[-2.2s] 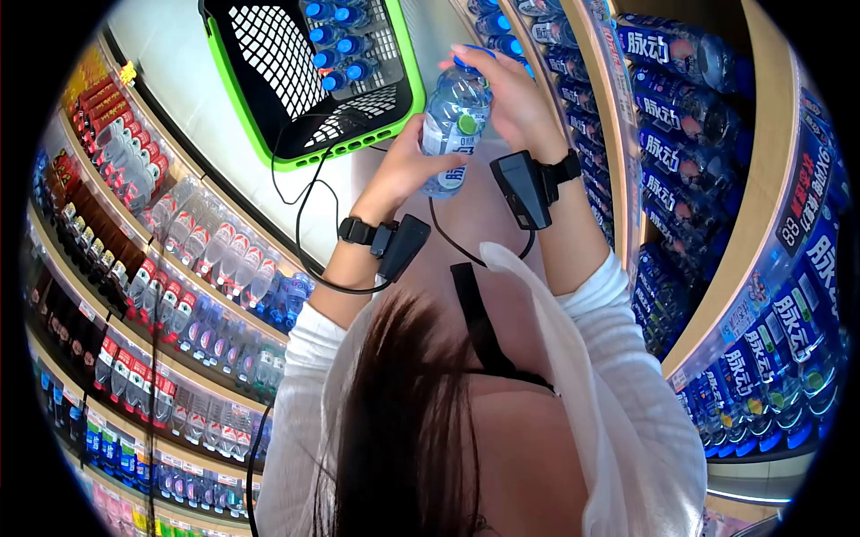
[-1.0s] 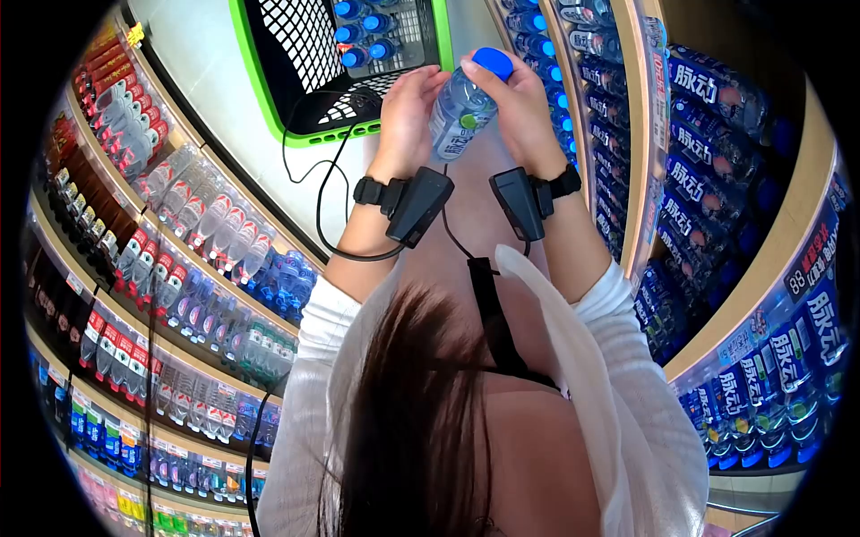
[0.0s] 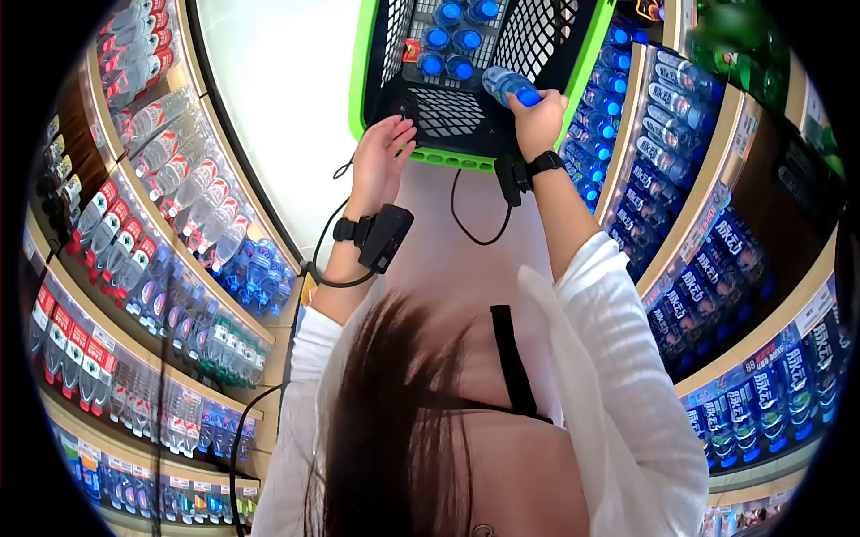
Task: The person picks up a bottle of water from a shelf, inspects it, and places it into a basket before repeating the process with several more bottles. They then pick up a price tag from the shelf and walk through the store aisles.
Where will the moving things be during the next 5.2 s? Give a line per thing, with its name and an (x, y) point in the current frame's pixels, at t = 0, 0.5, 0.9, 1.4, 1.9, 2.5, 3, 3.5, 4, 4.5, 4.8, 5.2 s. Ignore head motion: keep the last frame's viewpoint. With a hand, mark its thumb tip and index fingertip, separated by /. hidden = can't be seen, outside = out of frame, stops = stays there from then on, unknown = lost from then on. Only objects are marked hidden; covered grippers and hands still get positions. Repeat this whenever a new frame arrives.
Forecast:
blue-capped drink bottle: (511, 89) (485, 85) (468, 79) (474, 91) stops
blue-capped drink bottle: hidden hidden hidden hidden hidden hidden hidden hidden (796, 184) (669, 158) (668, 156) (664, 137)
left hand: (388, 123)/(400, 118) (372, 79)/(387, 79) (393, 69)/(404, 69) (400, 78)/(411, 76) (443, 111)/(455, 107) (448, 140)/(456, 132) (495, 138)/(502, 132) (470, 134)/(481, 131) (172, 205)/(221, 141) (306, 131)/(384, 88) unknown
right hand: (513, 99)/(538, 98) (487, 90)/(510, 84) (470, 92)/(486, 95) (513, 71)/(528, 76) (790, 193)/(788, 184) (717, 117)/(714, 121) (734, 112)/(729, 112) (760, 139)/(753, 128) (800, 177)/(795, 153) (667, 131)/(646, 112) (643, 141)/(637, 125) (612, 158)/(632, 134)

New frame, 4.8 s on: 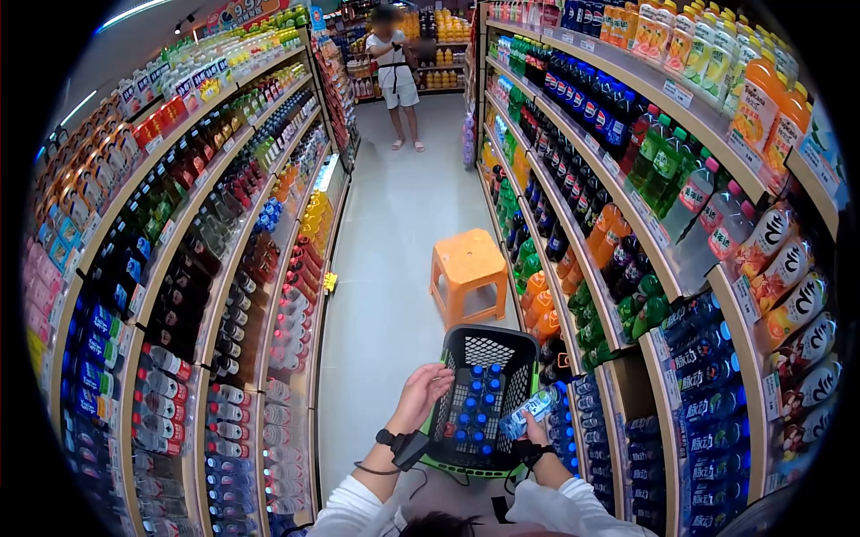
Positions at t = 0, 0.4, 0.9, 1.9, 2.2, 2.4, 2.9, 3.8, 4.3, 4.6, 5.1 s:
blue-capped drink bottle: (532, 411) (532, 409) (510, 422) (482, 443) (469, 443) (465, 439) (496, 422) (492, 429) stops
left hand: (434, 372)/(443, 369) (469, 383)/(473, 382) (498, 434)/(494, 427) (459, 448)/(465, 448) (444, 437)/(452, 447) (440, 432)/(448, 441) (440, 434)/(446, 435) (438, 422)/(445, 423) (427, 418)/(433, 418) (471, 424)/(478, 425) (484, 426)/(489, 428)
right hand: (524, 412)/(524, 410) (518, 424)/(528, 416) (501, 435)/(507, 424) (501, 424)/(503, 422) (488, 425)/(491, 429) (486, 426)/(491, 430) (500, 422)/(513, 422) (511, 416)/(515, 420) (615, 390)/(622, 389) (611, 384)/(612, 387) (612, 383)/(612, 384)

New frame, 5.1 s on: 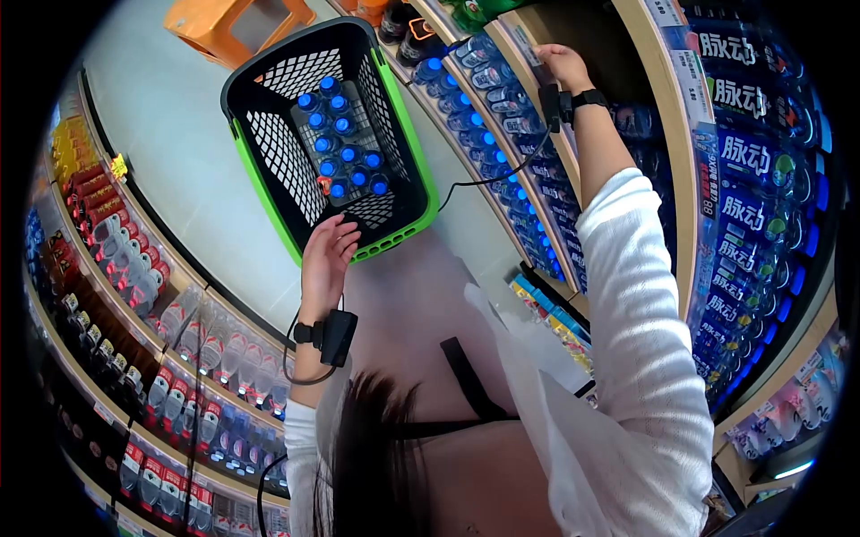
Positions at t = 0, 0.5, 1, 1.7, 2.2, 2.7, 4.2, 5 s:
left hand: (329, 226)/(342, 218) (339, 227)/(351, 218) (347, 227)/(358, 218) (362, 223)/(371, 215) (374, 227)/(383, 220) (373, 229)/(382, 221) (366, 231)/(375, 223) (365, 229)/(375, 221)
right hand: (532, 49)/(530, 51) (538, 47)/(534, 49) (541, 49)/(538, 52) (544, 56)/(543, 57) (542, 56)/(542, 55) (538, 47)/(540, 48) (524, 31)/(516, 18) (522, 24)/(522, 25)

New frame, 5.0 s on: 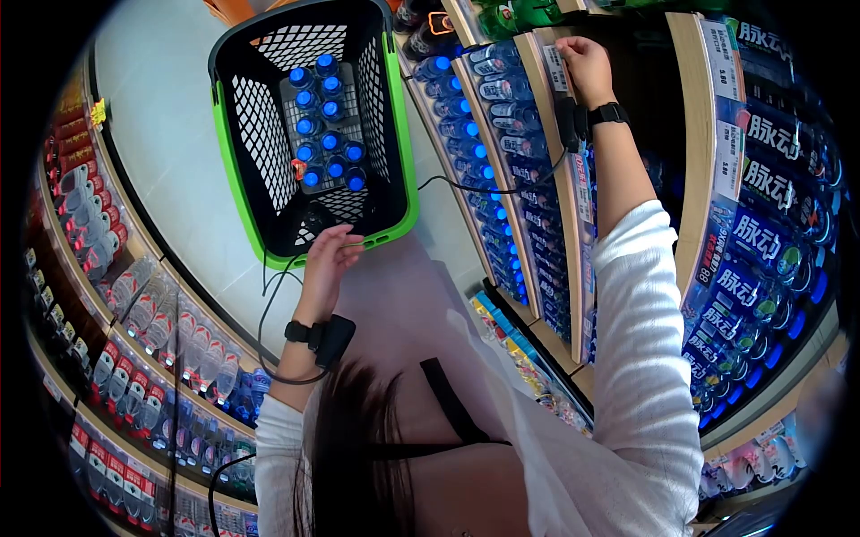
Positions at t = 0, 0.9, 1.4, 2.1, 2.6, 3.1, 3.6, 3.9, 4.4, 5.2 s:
white price tag: (555, 67) (555, 67) (555, 67) (555, 67) (555, 67) (553, 54) (561, 53) (566, 49) (424, 136) (371, 203)
left hand: (339, 235)/(351, 228) (336, 236)/(347, 229) (337, 236)/(348, 228) (339, 236)/(350, 229) (342, 235)/(352, 228) (345, 233)/(356, 226) (346, 231)/(357, 225) (342, 234)/(353, 227) (350, 176)/(362, 168) (345, 212)/(348, 212)
right hand: (560, 45)/(558, 45) (559, 42)/(560, 42) (552, 41)/(556, 40) (554, 37)/(564, 42) (555, 34)/(561, 38) (553, 27)/(560, 32) (563, 40)/(580, 34) (574, 63)/(578, 68) (447, 149)/(447, 153) (393, 196)/(390, 197)

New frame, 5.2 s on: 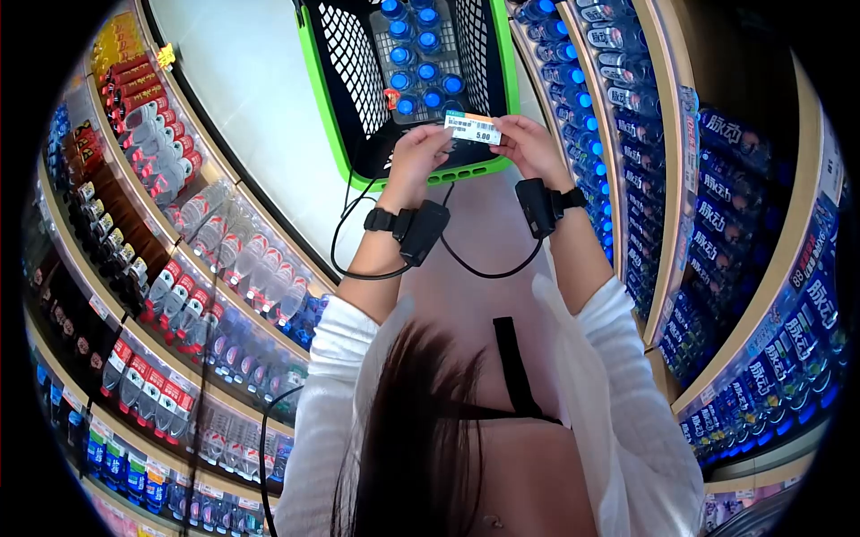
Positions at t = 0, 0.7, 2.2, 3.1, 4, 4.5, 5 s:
white price tag: (473, 128) (510, 90) (497, 50) (690, 45) outside outside (677, 11)
right hand: (499, 121)/(495, 122) (529, 94)/(526, 94) (529, 56)/(522, 63) (700, 65)/(696, 65) (690, 21)/(692, 23) (688, 24)/(690, 26) (684, 37)/(686, 42)

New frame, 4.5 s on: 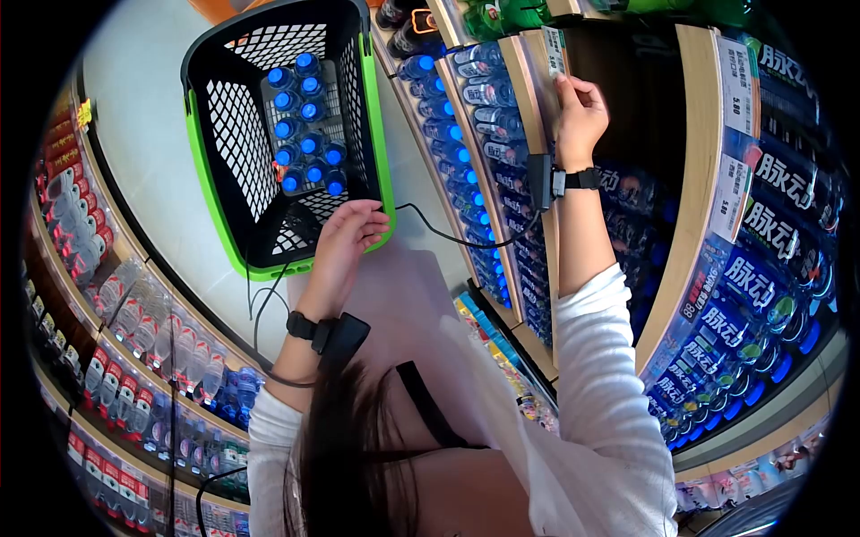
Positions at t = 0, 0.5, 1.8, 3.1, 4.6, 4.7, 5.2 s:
white price tag: (555, 52) (551, 66) (542, 73) (540, 73) hidden hidden hidden
left hand: (362, 211)/(377, 205) (360, 216)/(375, 211) (351, 223)/(366, 218) (336, 239)/(351, 232) unknown
right hand: (562, 78)/(564, 80) (556, 92)/(558, 98) (550, 70)/(550, 79) (549, 75)/(551, 83) (313, 305)/(312, 300) (318, 305)/(317, 299) (260, 225)/(260, 223)

